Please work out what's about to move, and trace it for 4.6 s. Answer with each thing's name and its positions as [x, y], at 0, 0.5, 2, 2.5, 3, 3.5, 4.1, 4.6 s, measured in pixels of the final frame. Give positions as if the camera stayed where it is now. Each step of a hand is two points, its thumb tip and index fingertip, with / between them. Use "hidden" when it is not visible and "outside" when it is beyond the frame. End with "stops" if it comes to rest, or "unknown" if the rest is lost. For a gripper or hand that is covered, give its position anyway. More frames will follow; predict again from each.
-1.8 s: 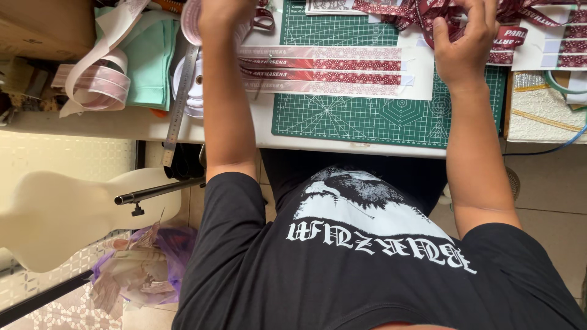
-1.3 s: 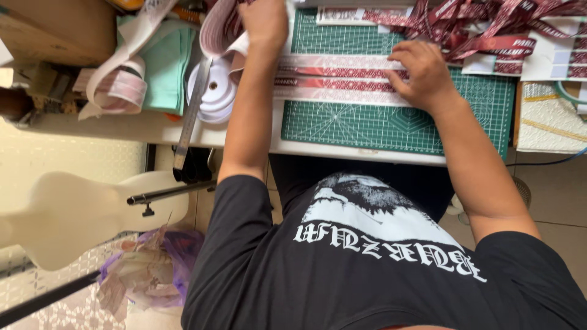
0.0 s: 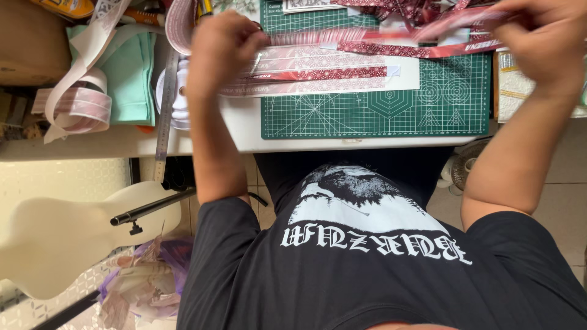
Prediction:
maroon printed lanyard strip: [367, 36] [347, 45] [369, 70] [381, 61] [386, 64] [360, 64] [378, 54] [348, 65]
left hand: [265, 38]/[257, 30] [280, 30]/[275, 40] [364, 73]/[355, 82] [338, 65]/[331, 77] [330, 64]/[320, 72] [354, 68]/[342, 80] [327, 59]/[319, 70] [340, 66]/[333, 72]
right hand: [496, 27]/[488, 22] [423, 59]/[424, 54] [382, 63]/[386, 50] [452, 49]/[462, 46] [457, 58]/[463, 41] [367, 57]/[371, 66] [438, 50]/[439, 51] [375, 64]/[375, 35]

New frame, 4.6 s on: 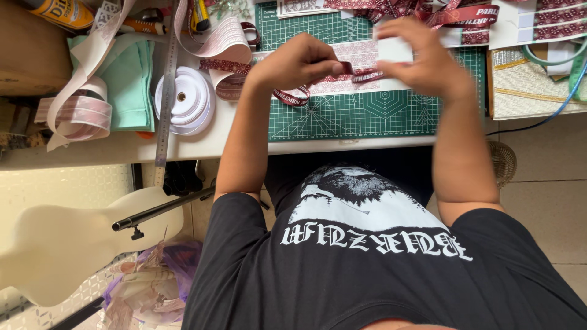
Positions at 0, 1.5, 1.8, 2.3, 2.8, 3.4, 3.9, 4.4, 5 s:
maroon printed lanyard strip: [349, 69] [360, 68] [352, 62] [360, 55] [374, 50] [373, 62] [348, 60] [367, 51] [376, 53]
left hand: [341, 70]/[334, 76] [353, 68]/[345, 77] [349, 63]/[340, 74] [338, 59]/[324, 72] [331, 57]/[317, 72] [352, 63]/[338, 74] [351, 65]/[338, 75] [339, 58]/[325, 70] [326, 56]/[315, 68]
right hand: [376, 68]/[376, 39] [380, 74]/[382, 33] [353, 59]/[354, 70] [387, 48]/[388, 59] [428, 40]/[424, 45] [388, 36]/[394, 14] [353, 59]/[346, 61] [398, 44]/[396, 51] [431, 45]/[427, 47]

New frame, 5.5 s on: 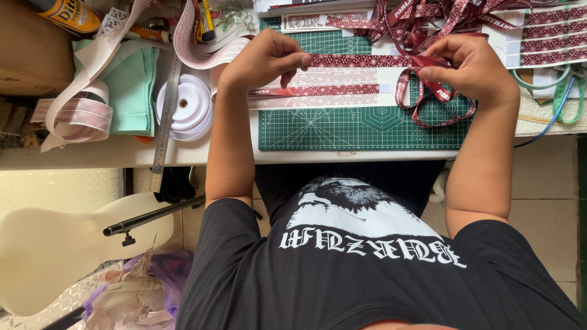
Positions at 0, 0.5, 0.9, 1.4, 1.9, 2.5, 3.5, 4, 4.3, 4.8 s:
maroon printed lanyard strip: [362, 60] [303, 41] [328, 126] [336, 119] [334, 121] [346, 109] [351, 106] [367, 64] [375, 58] [358, 73]
left hand: [310, 57]/[304, 69] outside [309, 18]/[315, 12] [371, 67]/[367, 67] [368, 67]/[352, 82] [346, 65]/[334, 76] [347, 72]/[335, 79] [328, 70]/[319, 73] [309, 62]/[301, 68] [326, 58]/[323, 60]
right hand: [425, 75]/[424, 60] [392, 69]/[389, 63] [312, 79]/[314, 39] [378, 55]/[382, 45] [378, 64]/[374, 67] [445, 50]/[446, 55] [364, 66]/[366, 71] [419, 60]/[422, 65] [446, 51]/[450, 58] [394, 62]/[397, 41]

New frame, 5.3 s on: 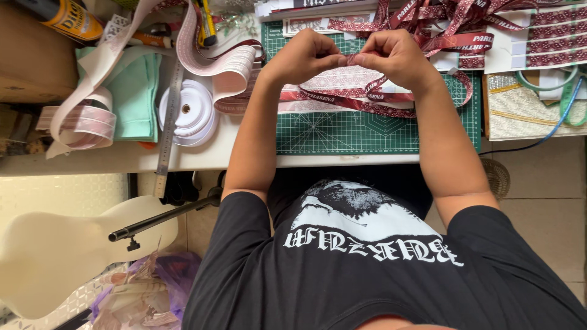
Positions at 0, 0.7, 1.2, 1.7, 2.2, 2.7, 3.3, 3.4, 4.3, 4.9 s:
maroon printed lanyard strip: [349, 60] [354, 47] [363, 43] [329, 49] [336, 43] [333, 63] [355, 50] [356, 45] [336, 55] [359, 46]
left hand: [347, 63]/[338, 63] [310, 49]/[307, 52] [304, 48]/[301, 50] [328, 52]/[326, 52] [332, 53]/[324, 39] [339, 49]/[338, 42] [329, 60]/[323, 64] [325, 56]/[318, 61] [338, 55]/[328, 66] [330, 49]/[324, 61]
right hand: [359, 59]/[364, 61] [400, 40]/[404, 45] [426, 32]/[428, 38] [339, 51]/[334, 40] [350, 34]/[353, 45] [343, 52]/[342, 56] [382, 36]/[380, 40] [398, 27]/[395, 32] [334, 57]/[337, 67] [389, 40]/[393, 53]

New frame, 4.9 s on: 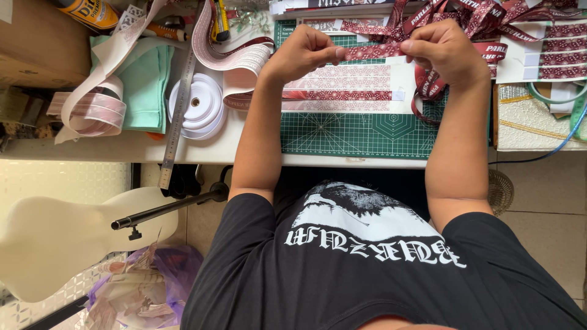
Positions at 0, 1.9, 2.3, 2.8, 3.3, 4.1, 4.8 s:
maroon printed lanyard strip: [374, 51] [457, 57] [436, 44] hidden hidden hidden hidden
maroon printed lanyard strip: [326, 95] [326, 95] [326, 95] [326, 95] [363, 92] [392, 46] [401, 32]
left hand: [345, 53]/[337, 64] [372, 54]/[373, 36] [368, 52]/[367, 38] [262, 35]/[265, 34] [377, 74]/[373, 68] [377, 55]/[374, 55] [370, 48]/[358, 57]
right hand: [404, 46]/[407, 59] [458, 30]/[459, 20] [442, 33]/[447, 23] [372, 72]/[371, 52] [389, 97]/[387, 89] [383, 61]/[380, 49] [408, 45]/[411, 52]

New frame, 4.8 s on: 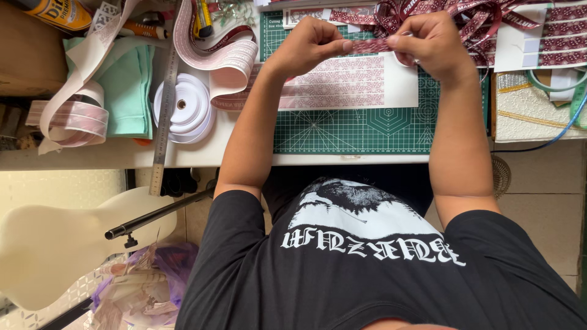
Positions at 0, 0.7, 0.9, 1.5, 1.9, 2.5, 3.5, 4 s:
maroon printed lanyard strip: [369, 46] [383, 33] [391, 32] [346, 48] [359, 45] [369, 43] [353, 48] [362, 46]
left hand: [353, 46]/[341, 56] [331, 36]/[321, 46] [326, 35]/[320, 44] [348, 45]/[338, 57] [344, 46]/[336, 57] [337, 42]/[331, 51] [346, 48]/[335, 62] [337, 46]/[328, 57]
right hand: [392, 42]/[396, 48] [449, 25]/[450, 30] [467, 25]/[467, 31] [341, 49]/[352, 57] [378, 44]/[381, 49] [412, 45]/[406, 37] [361, 47]/[362, 50] [393, 41]/[397, 48]

